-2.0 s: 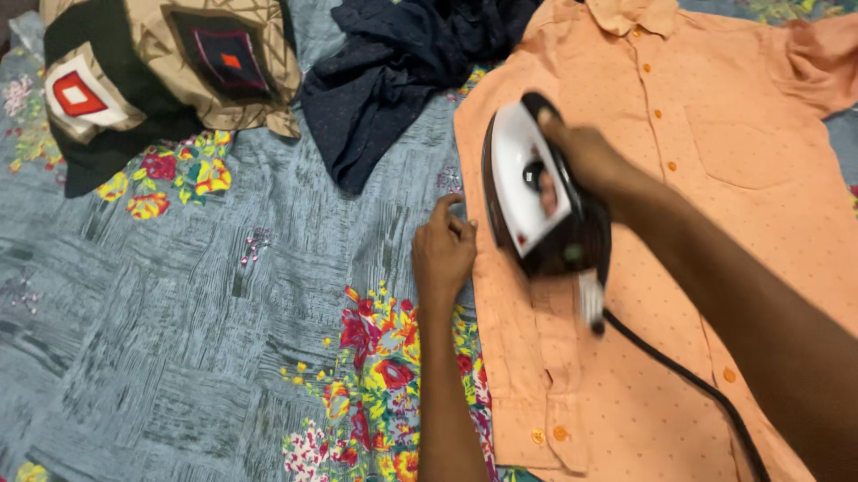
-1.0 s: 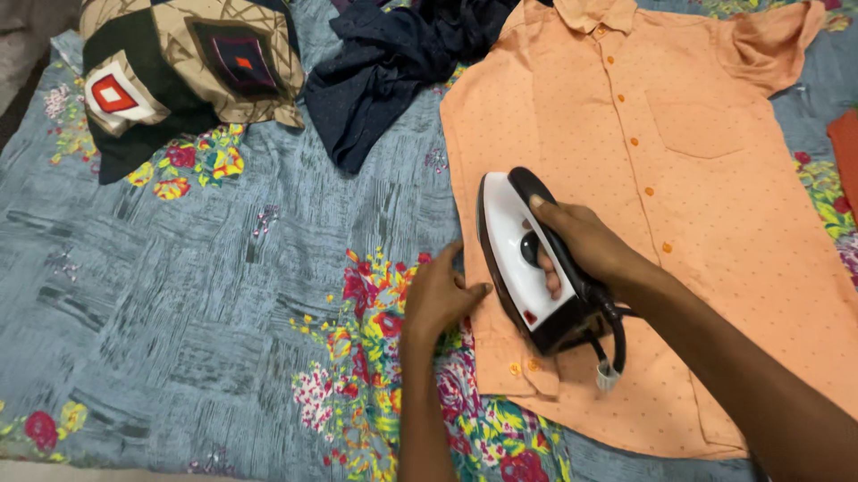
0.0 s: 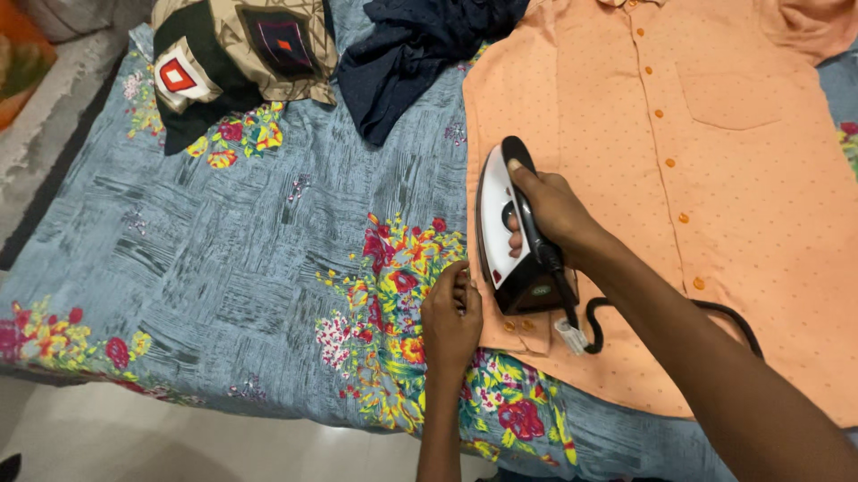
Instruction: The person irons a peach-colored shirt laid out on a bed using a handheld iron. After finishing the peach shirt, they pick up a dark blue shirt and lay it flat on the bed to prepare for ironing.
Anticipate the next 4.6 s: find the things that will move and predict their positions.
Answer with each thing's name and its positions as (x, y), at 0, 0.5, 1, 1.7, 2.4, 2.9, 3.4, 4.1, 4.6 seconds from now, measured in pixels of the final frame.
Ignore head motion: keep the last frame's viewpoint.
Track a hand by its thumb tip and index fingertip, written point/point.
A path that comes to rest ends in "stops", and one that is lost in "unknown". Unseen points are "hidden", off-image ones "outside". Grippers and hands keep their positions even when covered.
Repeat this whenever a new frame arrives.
black and white clothes iron: (519, 228) (503, 231) (515, 210) (543, 88) (555, 155) (538, 83) (549, 189) (566, 138) (554, 125)
left hand: (472, 283)/(465, 262) (468, 287)/(463, 264) (468, 294)/(471, 272) (483, 159)/(480, 151) (472, 159)/(471, 147) (464, 168)/(464, 147) (476, 189)/(479, 168) (485, 256)/(486, 232) (485, 256)/(485, 233)
right hand: (515, 161)/(514, 197) (492, 169)/(493, 201) (512, 146)/(510, 186) (548, 14)/(543, 55) (565, 93)/(555, 131) (545, 8)/(534, 48) (553, 122)/(542, 158) (582, 116)/(561, 136) (543, 212)/(536, 177)

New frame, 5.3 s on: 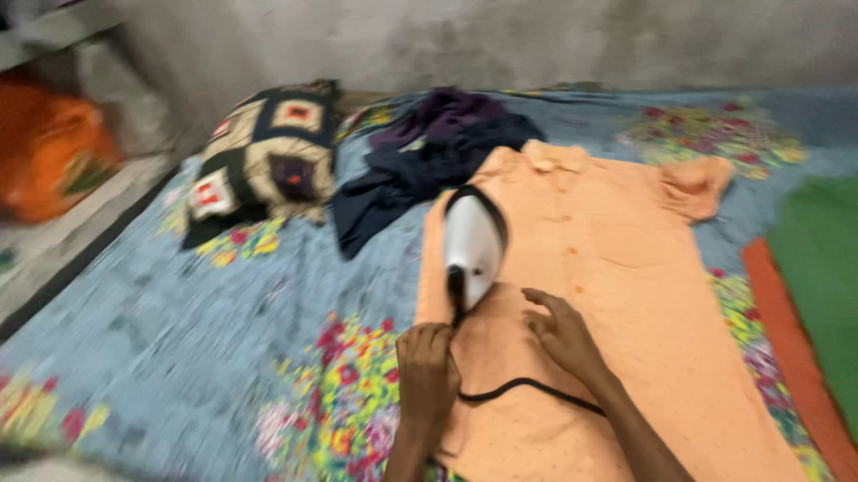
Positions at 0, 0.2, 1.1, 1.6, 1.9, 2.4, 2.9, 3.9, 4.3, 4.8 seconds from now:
peach dotted button-up shirt: (579, 321) (579, 321) (560, 298) (552, 295) (563, 288) (566, 319) (572, 317) (581, 324) (582, 328) (563, 316)
left hand: (446, 352)/(454, 334) (574, 356)/(588, 338) (675, 369)/(660, 345) (681, 366)/(661, 344) (674, 350)/(662, 328) (636, 346)/(630, 333) (633, 362)/(624, 340) (653, 368)/(671, 357) (698, 414)/(687, 370) (678, 389)/(669, 357)
right hand: (533, 322)/(532, 293) (645, 315)/(649, 293) (709, 200)/(714, 185) (685, 198)/(694, 174) (725, 160)/(733, 145) (656, 396)/(660, 393) (676, 360)/(687, 348) (760, 433)/(777, 411) outside/(793, 448) (809, 466)/(829, 443)

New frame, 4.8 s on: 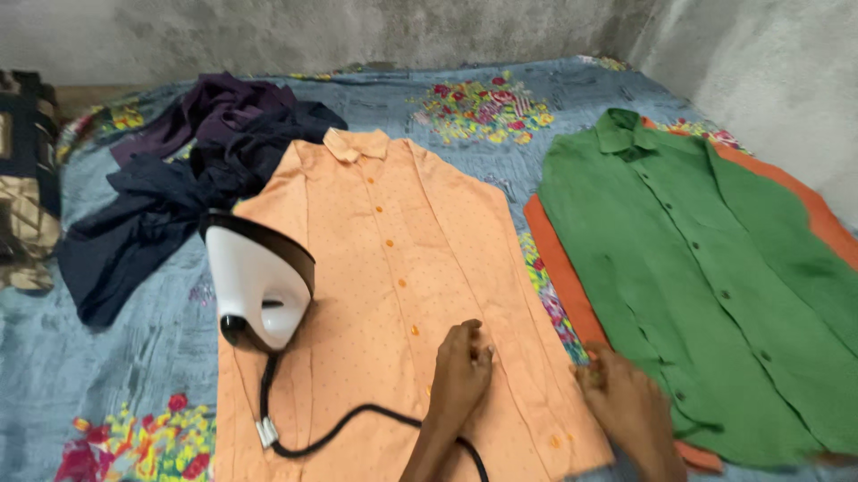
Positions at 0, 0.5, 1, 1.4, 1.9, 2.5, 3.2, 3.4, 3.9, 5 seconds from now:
black and white clothes iron: (257, 281) (257, 281) (257, 281) (257, 281) (257, 281) (352, 276) (544, 327) (526, 303) (453, 186) (497, 205)
peach dotted button-up shirt: (405, 311) (405, 311) (357, 285) (393, 299) stops
left hand: (489, 349)/(479, 322) (436, 194)/(436, 178) (437, 156)/(433, 145) (470, 243)/(449, 216) (376, 371)/(343, 349) (340, 270)/(331, 281) (532, 282)/(538, 289) (483, 281)/(483, 274) (458, 285)/(452, 270) (459, 286)/(457, 264)
right hand: (581, 376)/(590, 353) (504, 225)/(506, 208) (514, 212)/(524, 191) (494, 241)/(505, 207) (514, 401)/(502, 347) (441, 392)/(450, 323) (559, 322)/(556, 279) (545, 296)/(537, 256) (467, 167)/(459, 147) (516, 183)/(506, 180)

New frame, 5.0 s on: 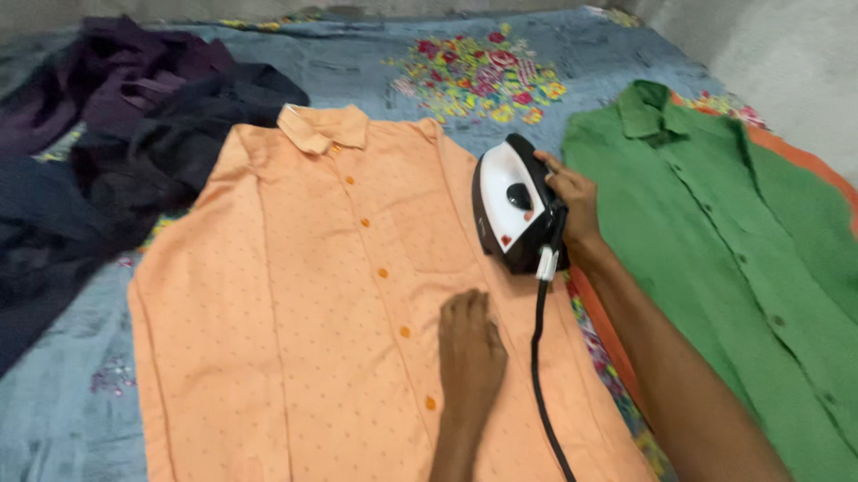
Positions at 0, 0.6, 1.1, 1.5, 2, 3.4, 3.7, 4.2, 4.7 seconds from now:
black and white clothes iron: (517, 204) (569, 318) (611, 405) (557, 292) (588, 392) (521, 239) (608, 398) (566, 308) (491, 330)
left hand: (488, 323)/(483, 294) (502, 333)/(494, 304) (507, 331)/(496, 305) (499, 328)/(488, 299) (487, 327)/(488, 295) (480, 328)/(482, 287) (484, 339)/(493, 311) (380, 447)/(374, 413) (226, 470)/(189, 450)
right hand: (551, 180)/(534, 175) (614, 302)/(596, 269) (669, 400)/(637, 349) (604, 283)/(581, 247) (653, 399)/(620, 344) (558, 212)/(537, 202) (659, 387)/(625, 339) (603, 281)/(585, 250) (530, 307)/(499, 271)

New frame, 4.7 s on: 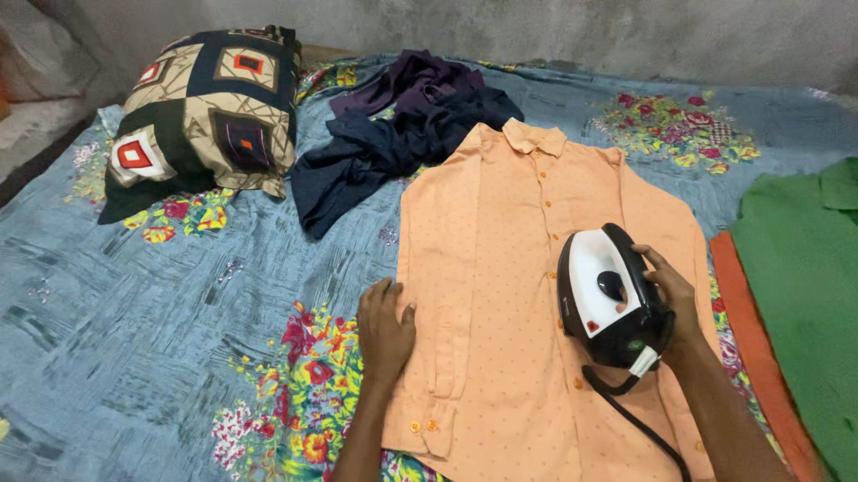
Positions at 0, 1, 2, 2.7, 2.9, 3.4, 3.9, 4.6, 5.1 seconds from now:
black and white clothes iron: (611, 295) (447, 271) (426, 240) (461, 196) (460, 185) (480, 252) (485, 185) (485, 299) (607, 454)
left hand: (412, 307)/(399, 285) (390, 295)/(388, 275) (381, 288)/(378, 270) (416, 305)/(412, 282) (419, 307)/(414, 285) (411, 286)/(411, 267) (430, 257)/(424, 235) (427, 274)/(420, 253) (456, 342)/(445, 314)
right hand: (651, 275)/(633, 248) (460, 253)/(458, 228) (432, 215)/(429, 191) (484, 167)/(472, 153) (480, 152)/(469, 138) (504, 227)/(489, 207) (511, 151)/(504, 152) (515, 274)/(499, 253) (665, 446)/(644, 393)

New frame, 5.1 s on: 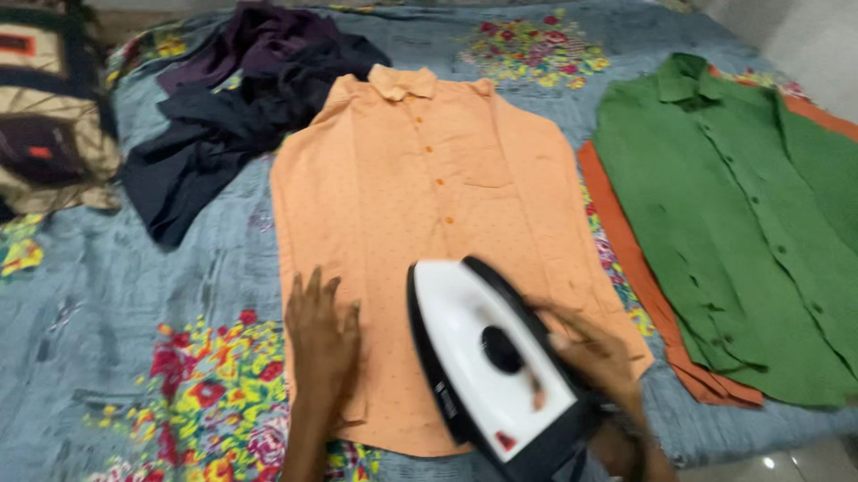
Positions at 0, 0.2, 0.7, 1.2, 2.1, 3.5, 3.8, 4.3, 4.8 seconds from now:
black and white clothes iron: (507, 364) (585, 315) (534, 276) (505, 255) (408, 277) (169, 246) (159, 273) stops
peach dotted button-up shirt: (445, 248) (445, 248) (445, 248) (445, 248) (445, 248) (445, 248) (445, 248) (445, 248) (433, 173)
left hand: (355, 307)/(337, 282) (445, 285)/(432, 256) (484, 289)/(478, 265) (465, 288)/(467, 256) (409, 289)/(361, 245) (271, 327)/(250, 305) (341, 237)/(334, 213) (330, 109)/(319, 84) (317, 95)/(302, 79)
right hand: (549, 341)/(528, 300) (645, 314)/(629, 270) (561, 261)/(555, 233) (531, 229)/(522, 204) (421, 344)/(430, 289) (447, 416)/(441, 393) (508, 235)/(505, 212) (478, 115)/(483, 94) (499, 94)/(506, 88)

